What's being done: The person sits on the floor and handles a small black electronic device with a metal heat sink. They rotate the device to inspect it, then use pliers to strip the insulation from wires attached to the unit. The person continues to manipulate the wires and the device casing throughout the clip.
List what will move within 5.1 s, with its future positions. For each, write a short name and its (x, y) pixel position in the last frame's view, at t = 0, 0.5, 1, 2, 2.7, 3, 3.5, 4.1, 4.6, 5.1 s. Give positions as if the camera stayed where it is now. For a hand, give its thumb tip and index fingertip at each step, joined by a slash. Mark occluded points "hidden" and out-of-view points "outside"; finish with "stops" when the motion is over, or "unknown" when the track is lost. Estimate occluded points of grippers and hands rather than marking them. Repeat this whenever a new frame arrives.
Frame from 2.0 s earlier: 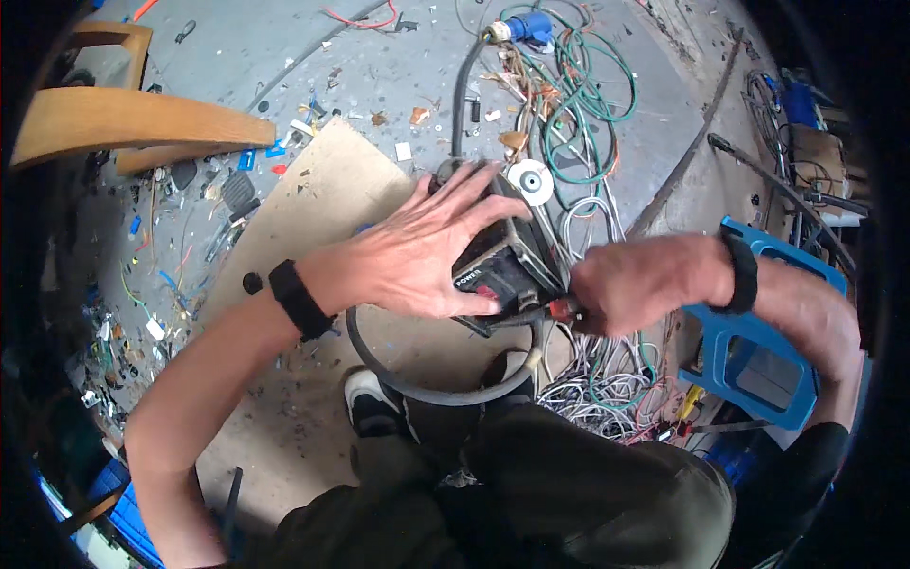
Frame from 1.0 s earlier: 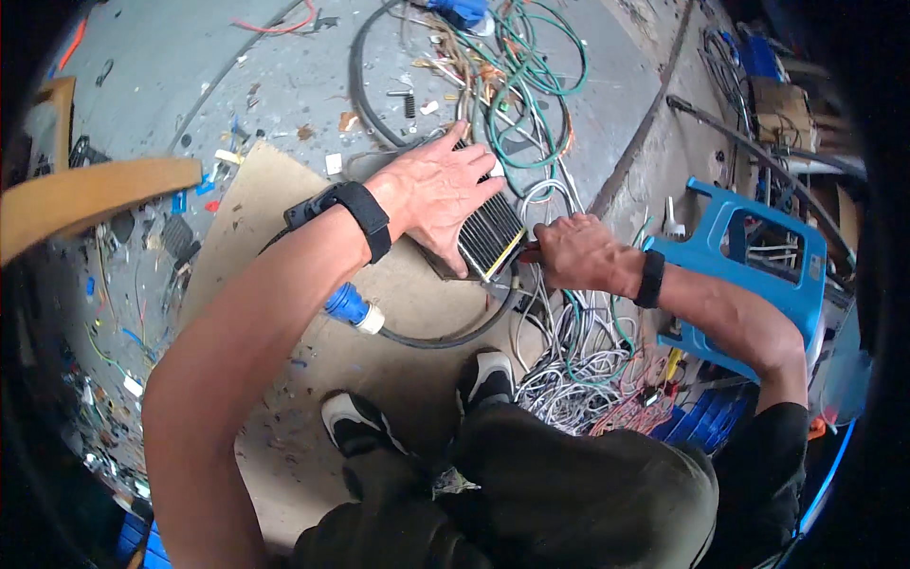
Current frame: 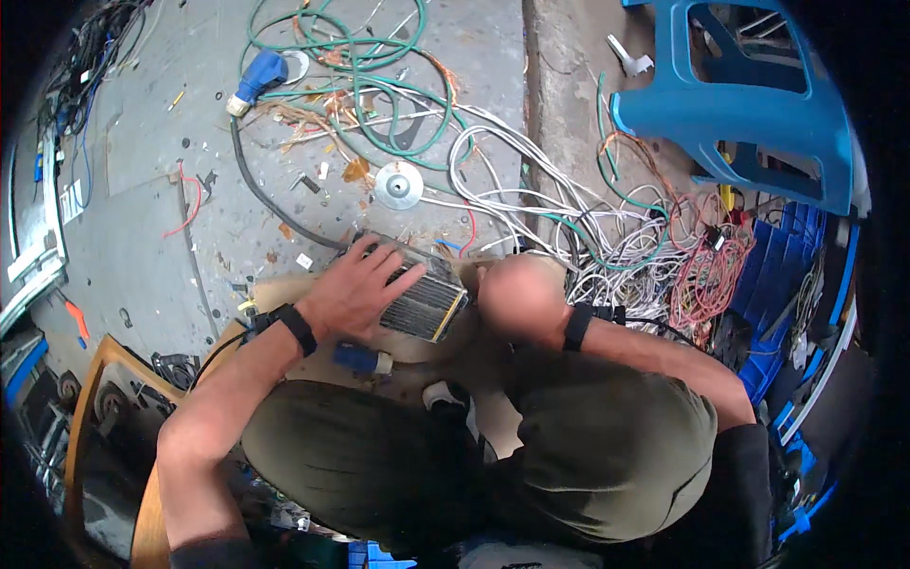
black electronic box with heat sink: (409, 296) (410, 298) (407, 293) (409, 249) (411, 253) (410, 247) (412, 255) (406, 260) (412, 255) (408, 252)
short dark cable with blue plug: (398, 367) (398, 367) (392, 384) (446, 342) (451, 330) stops
left hand: (374, 323)/(422, 267) (376, 329)/(420, 268) (376, 330)/(416, 261) (416, 287)/(394, 211) (405, 295)/(395, 216) (407, 288)/(395, 211) (403, 296)/(393, 214) (393, 303)/(388, 225) (405, 294)/(393, 218) (404, 290)/(389, 213)
right hand: (491, 289)/(496, 277) (483, 281)/(485, 267) (493, 302)/(497, 296) (485, 226)/(491, 212) (489, 224)/(493, 216) (487, 218)/(490, 210) (489, 221)/(491, 214) (491, 223)/(492, 216) (484, 212)/(482, 200) (480, 207)/(479, 192)

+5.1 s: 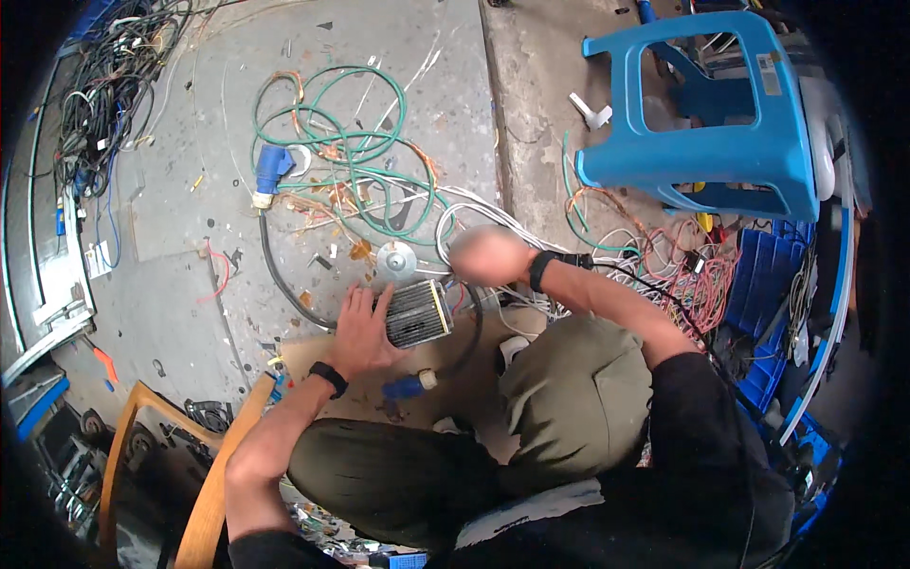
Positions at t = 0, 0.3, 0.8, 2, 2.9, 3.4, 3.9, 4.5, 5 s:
red-handled pliers: hidden hidden (454, 275) (462, 343) (459, 327) (460, 322) (461, 323) (452, 344) (456, 348)
short dark cable with blue plug: (448, 371) (448, 371) (448, 371) (391, 426) (394, 422) (392, 424) (391, 422) (389, 428) (381, 427)
left hand: (406, 346)/(389, 284) (406, 349)/(390, 290) (402, 342)/(383, 279) (457, 385)/(442, 374) (453, 381)/(448, 370) (453, 383)/(449, 374) (454, 382)/(449, 373) (449, 384)/(443, 375) (450, 381)/(435, 366)
right hand: (465, 270)/(464, 257) (470, 274)/(466, 260) (467, 271)/(463, 252) (479, 359)/(459, 338) (474, 335)/(464, 321) (469, 332)/(460, 319) (473, 334)/(491, 322) (474, 355)/(478, 352) (462, 357)/(464, 347)

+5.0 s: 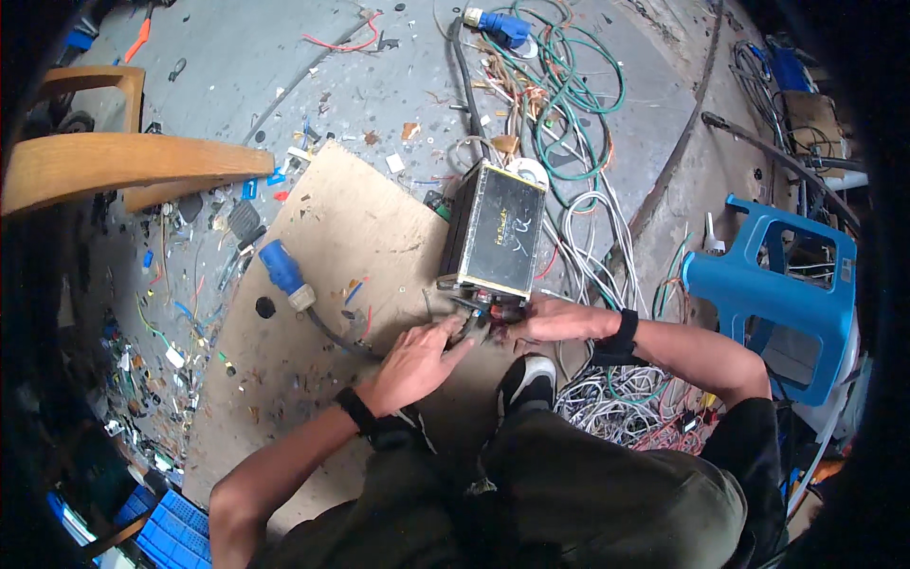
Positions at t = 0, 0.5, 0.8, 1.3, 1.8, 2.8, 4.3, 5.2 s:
short dark cable with blue plug: (330, 334) (329, 338) (328, 340) (330, 337) (329, 337) (315, 317) (319, 319) (333, 327)
left hand: (472, 344)/(457, 320) (474, 334)/(462, 315) (474, 337)/(464, 318) (475, 335)/(466, 320) (475, 335)/(467, 318) (468, 316)/(455, 307) (460, 330)/(457, 317) (479, 338)/(466, 331)
right hand: (501, 331)/(498, 328) (512, 332)/(497, 336) (510, 330)/(492, 331) (510, 332)/(496, 332) (491, 342)/(503, 346) (492, 334)/(491, 337) (503, 329)/(500, 343) (502, 332)/(508, 325)

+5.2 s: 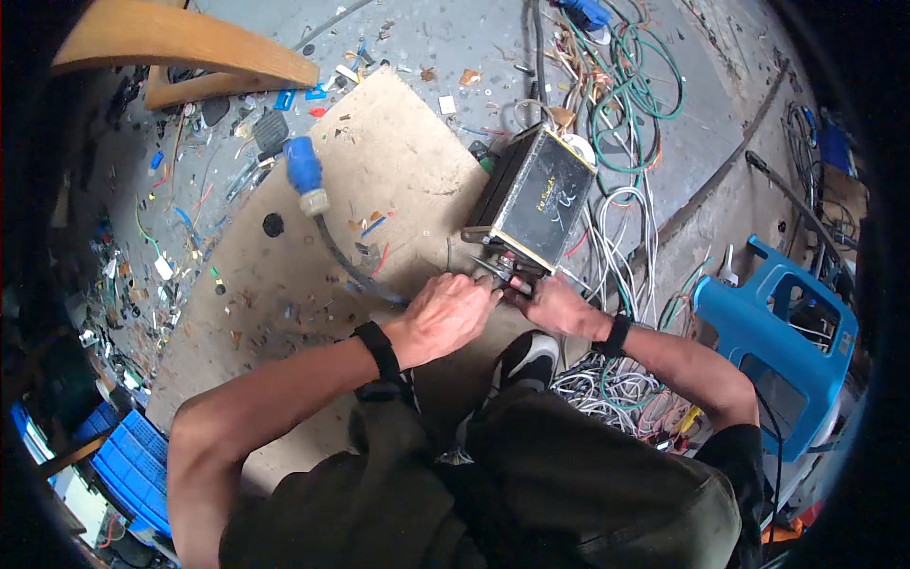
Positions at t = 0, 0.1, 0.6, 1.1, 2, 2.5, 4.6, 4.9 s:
red-handled pliers: (516, 283) (518, 284) (518, 285) (523, 292) (526, 288) (525, 294) (601, 206) (616, 163)
short dark cable with blue plug: (341, 259) (338, 259) (338, 263) (339, 266) (344, 276) (343, 276) (300, 238) (299, 238)
left hand: (492, 302)/(480, 292) (493, 300)/(480, 291) (493, 294)/(479, 286) (493, 302)/(481, 292) (497, 303)/(485, 292) (493, 304)/(481, 292) (441, 249)/(439, 235) (472, 284)/(465, 268)
right hand: (511, 302)/(518, 297) (510, 296)/(515, 293) (518, 294)/(530, 290) (520, 314)/(523, 314) (519, 310)/(518, 301) (520, 309)/(515, 289) (578, 205)/(570, 202) (584, 166)/(596, 164)

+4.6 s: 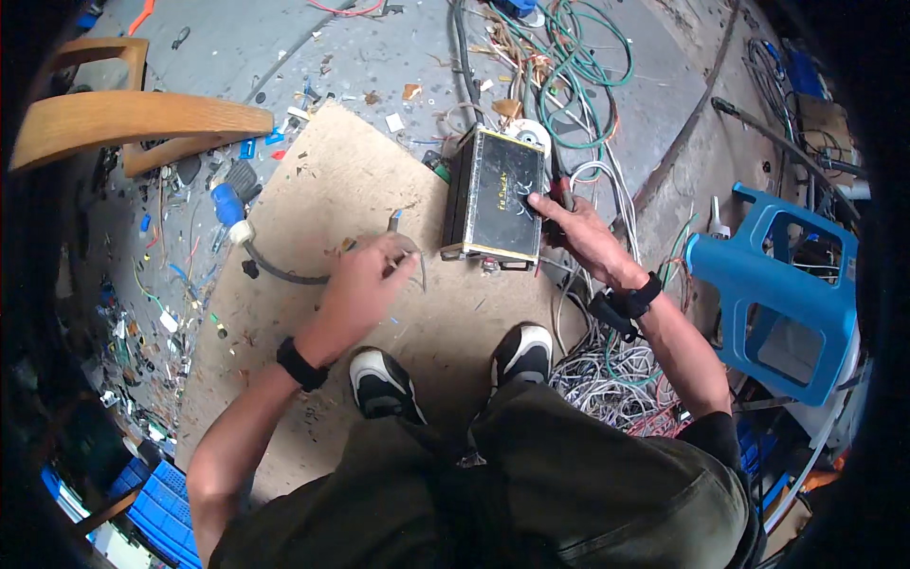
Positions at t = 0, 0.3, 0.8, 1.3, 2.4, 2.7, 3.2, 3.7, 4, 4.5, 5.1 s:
black electronic box with heat sink: (498, 196) (499, 198) (497, 201) (498, 198) (430, 159) (423, 148) (416, 144) (403, 136) (401, 140) (385, 176) (371, 178)
red-handled pliers: (562, 188) (570, 141) (557, 129) (555, 132) (501, 92) (471, 75) (473, 72) (456, 70) (462, 76) (461, 127) (542, 121)
long dark cable with blue plug: (462, 43) (462, 43) (462, 43) (462, 43) (462, 43) (462, 43) (462, 43) (462, 43) (462, 43) (497, 54) (485, 85)
left hand: (410, 262)/(408, 249) (449, 289)/(442, 275) (462, 271)/(439, 254) (450, 273)/(441, 237) (360, 178)/(350, 176) (387, 221)/(370, 187) (387, 205)/(374, 175) (364, 199)/(347, 177) (349, 201)/(340, 184) (370, 218)/(327, 112) (385, 235)/(344, 148)
right hand: (535, 191)/(533, 190) (537, 152)/(553, 147) (524, 141)/(530, 145) (518, 145)/(531, 136) (481, 93)/(484, 105) (454, 80)/(468, 92) (452, 77)/(470, 87) (442, 79)/(449, 86) (449, 84)/(452, 96) (453, 138)/(459, 160) (531, 126)/(512, 150)

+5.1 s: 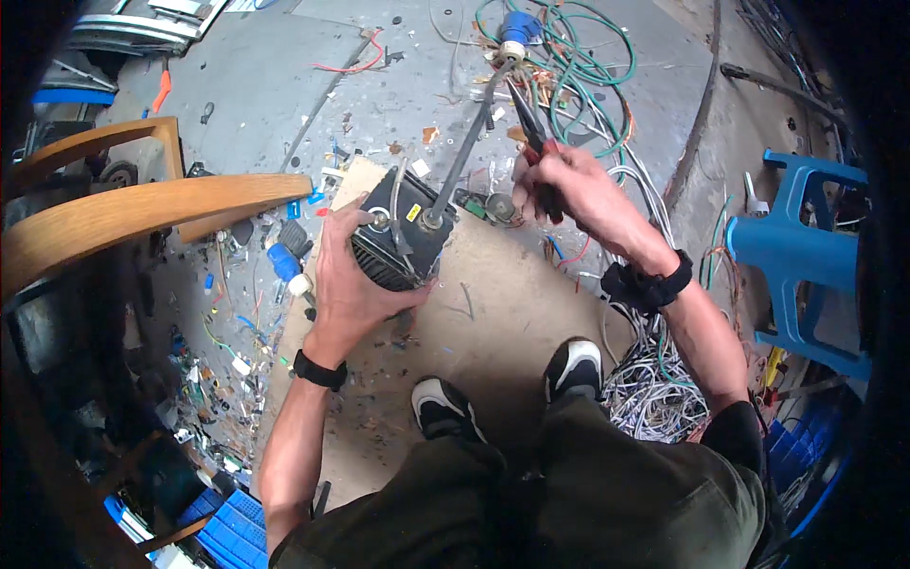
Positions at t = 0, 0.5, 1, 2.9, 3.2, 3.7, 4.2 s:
black electronic box with heat sink: (398, 230) (404, 231) (419, 252) (443, 284) (456, 280) (443, 278) (446, 272)
red-handled pliers: (539, 148) (510, 141) (584, 226) (607, 256) (580, 221) (579, 215) (590, 238)
long dark cable with blue plug: (476, 128) (488, 136) (577, 159) (570, 168) (574, 167) (576, 163) (574, 158)
left hand: (422, 277)/(369, 210) (425, 275)/(380, 209) (469, 309)/(481, 221) (486, 321)/(513, 295) (472, 322)/(467, 232) (446, 322)/(418, 237) (454, 316)/(422, 231)
right hand: (528, 157)/(519, 182) (463, 163)/(474, 166) (546, 226)/(554, 229) (591, 280)/(601, 269) (547, 229)/(560, 229) (539, 218)/(546, 215) (561, 252)/(567, 244)

